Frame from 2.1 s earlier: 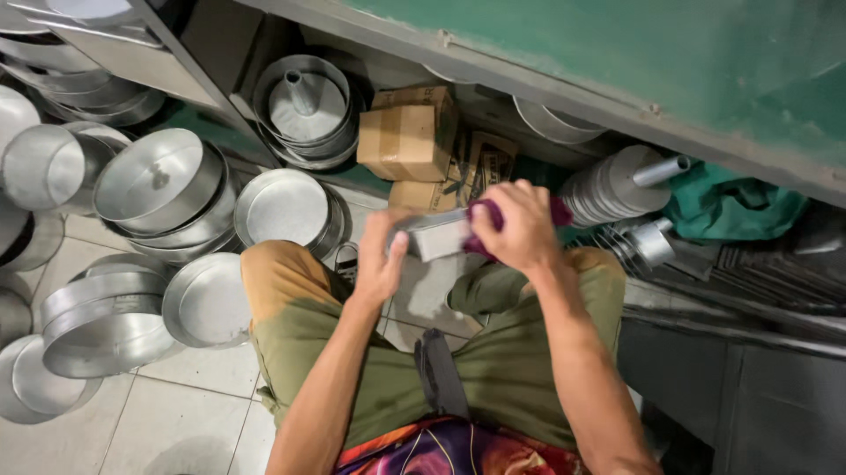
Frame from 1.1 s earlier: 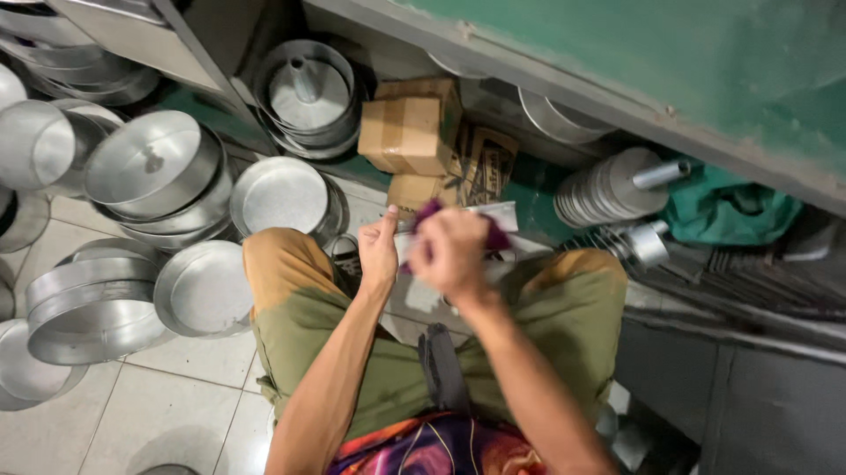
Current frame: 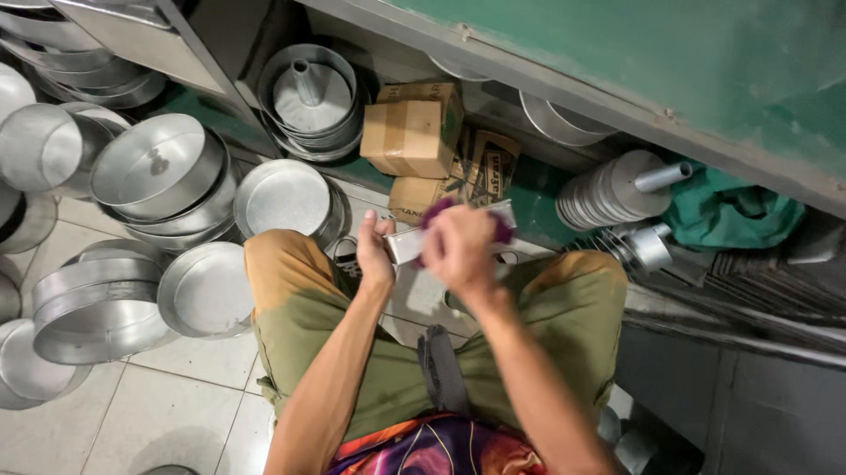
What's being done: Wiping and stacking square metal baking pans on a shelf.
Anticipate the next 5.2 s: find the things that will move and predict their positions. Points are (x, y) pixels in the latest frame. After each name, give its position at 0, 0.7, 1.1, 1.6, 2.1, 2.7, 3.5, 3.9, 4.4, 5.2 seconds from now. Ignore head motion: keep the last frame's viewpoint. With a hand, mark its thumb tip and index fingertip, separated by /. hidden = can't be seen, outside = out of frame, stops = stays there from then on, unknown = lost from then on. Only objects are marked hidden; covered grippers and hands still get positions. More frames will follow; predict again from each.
square metal baking pan: (449, 234) (443, 219) (424, 227) (429, 232) (460, 234) (446, 228) (411, 226) (436, 209) (420, 206) (422, 212)
purple cloth: (460, 223) (422, 216) (480, 186) (506, 228) (481, 237) (423, 228) (449, 187) (405, 225) (398, 211) (499, 188)
left hand: (371, 215)/(390, 251) (362, 216)/(376, 250) (349, 210)/(354, 246) (355, 207)/(352, 244) (422, 232)/(418, 264) (380, 213)/(394, 245) (347, 206)/(356, 247) (362, 201)/(379, 229) (357, 199)/(368, 230) (326, 194)/(354, 215)
right hand: (434, 239)/(435, 245) (409, 261)/(405, 239) (478, 220)/(474, 201) (511, 212)/(495, 206) (457, 239)/(456, 235) (391, 254)/(394, 244) (449, 206)/(451, 201) (375, 259)/(369, 236) (378, 239)/(371, 225) (498, 168)/(505, 195)

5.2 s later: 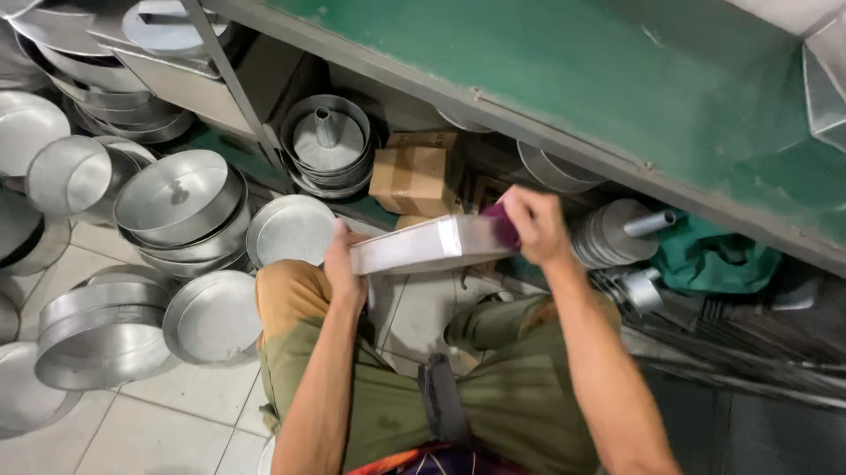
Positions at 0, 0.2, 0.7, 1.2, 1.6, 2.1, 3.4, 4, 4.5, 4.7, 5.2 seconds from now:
square metal baking pan: (430, 244) (458, 235) (431, 242) (419, 248) (436, 244) (438, 241) (431, 227) (437, 229) (438, 235) (428, 230) (412, 213)
purple cloth: (501, 224) (501, 220) (492, 193) (450, 222) (423, 251) (429, 249) (518, 223) (394, 219) (400, 200) (401, 226) (445, 199)
left hand: (340, 226)/(365, 246) (388, 244)/(402, 226) (363, 236)/(371, 273) (353, 238)/(370, 273) (368, 245)/(380, 280) (375, 236)/(385, 271) (367, 230)/(387, 239) (370, 246)/(401, 257) (370, 239)/(400, 265) (362, 234)/(397, 254) (344, 226)/(385, 239)
right hand: (500, 206)/(506, 230) (478, 212)/(502, 221) (515, 200)/(515, 188) (426, 236)/(431, 236) (391, 269)/(399, 258) (382, 263)/(389, 254) (545, 212)/(542, 212) (359, 268)/(341, 225) (368, 233)/(351, 198) (384, 272)/(361, 239) (426, 217)/(436, 178)

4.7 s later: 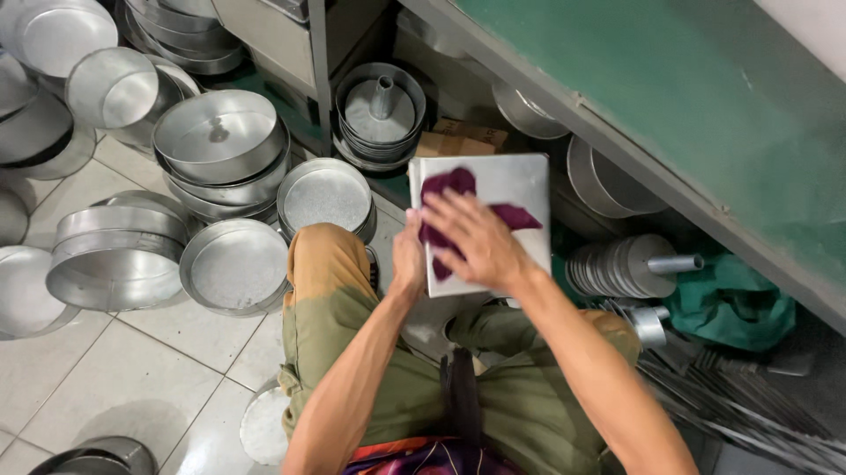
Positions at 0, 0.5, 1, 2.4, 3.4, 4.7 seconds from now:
square metal baking pan: (481, 224) (467, 204) (467, 211) (477, 213) (471, 219) (459, 192)
purple cloth: (460, 215) (508, 198) (506, 166) (471, 229) (519, 190) (578, 252)
left hand: (415, 214)/(443, 242) (399, 203)/(433, 224) (404, 202)/(439, 221) (415, 207)/(442, 230) (410, 214)/(440, 227) (390, 207)/(422, 210)
right hand: (432, 258)/(417, 220) (483, 211)/(503, 175) (495, 178)/(513, 146) (428, 275)/(428, 230) (517, 181)/(526, 155) (614, 244)/(603, 235)

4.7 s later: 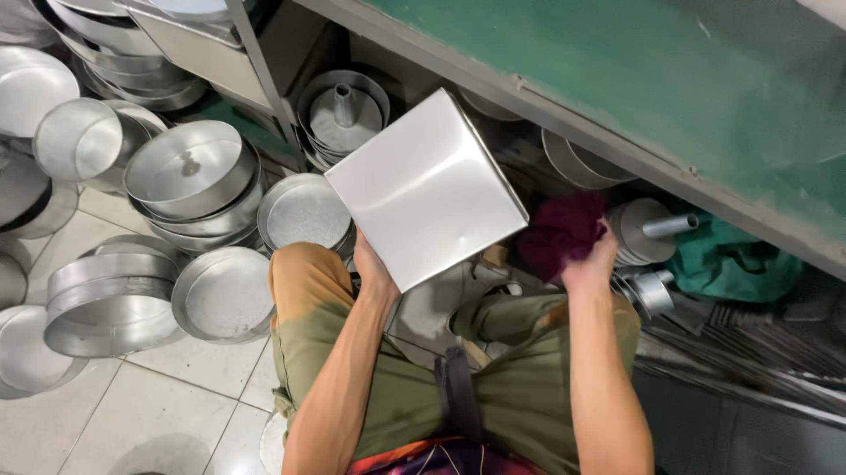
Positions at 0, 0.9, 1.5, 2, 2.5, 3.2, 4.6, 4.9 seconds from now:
square metal baking pan: (427, 191) (434, 204) (455, 218) (464, 229) (418, 196) (450, 220) (460, 231) (468, 224)
purple cloth: (562, 232) (478, 194) (455, 190) (431, 208) (576, 217) (447, 227) (471, 276) (453, 194)
left hand: (359, 218)/(393, 216) (378, 227)/(401, 223) (396, 222)/(423, 237) (404, 238)/(425, 254) (354, 220)/(378, 217) (389, 226)/(410, 234) (418, 250)/(399, 210) (428, 225)/(407, 200)
right hand: (597, 219)/(583, 212) (467, 221)/(465, 190) (434, 199)/(428, 162) (397, 228)/(384, 211) (606, 198)/(607, 186) (448, 213)/(444, 183) (472, 291)/(478, 263) (461, 244)/(464, 206)

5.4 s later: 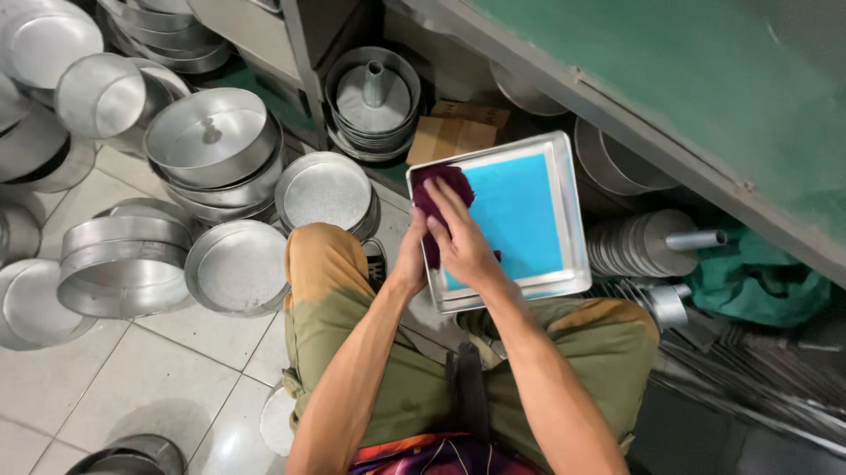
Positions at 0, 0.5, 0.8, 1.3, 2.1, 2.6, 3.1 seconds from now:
square metal baking pan: (498, 222) (487, 212) (497, 229) (502, 232) (485, 217) (501, 228) (490, 236)
purple cloth: (443, 205) (436, 235) (439, 209) (445, 205) (427, 244) (439, 196) (433, 291)
left hand: (419, 206)/(450, 202) (406, 184)/(437, 193) (421, 184)/(453, 200) (420, 190)/(459, 200) (402, 196)/(433, 202) (426, 193)/(444, 192) (439, 190)/(432, 181)
right hand: (434, 226)/(426, 191) (429, 256)/(417, 223) (436, 230)/(426, 191) (436, 232)/(436, 188) (430, 267)/(412, 224) (440, 234)/(427, 185) (446, 302)/(419, 288)

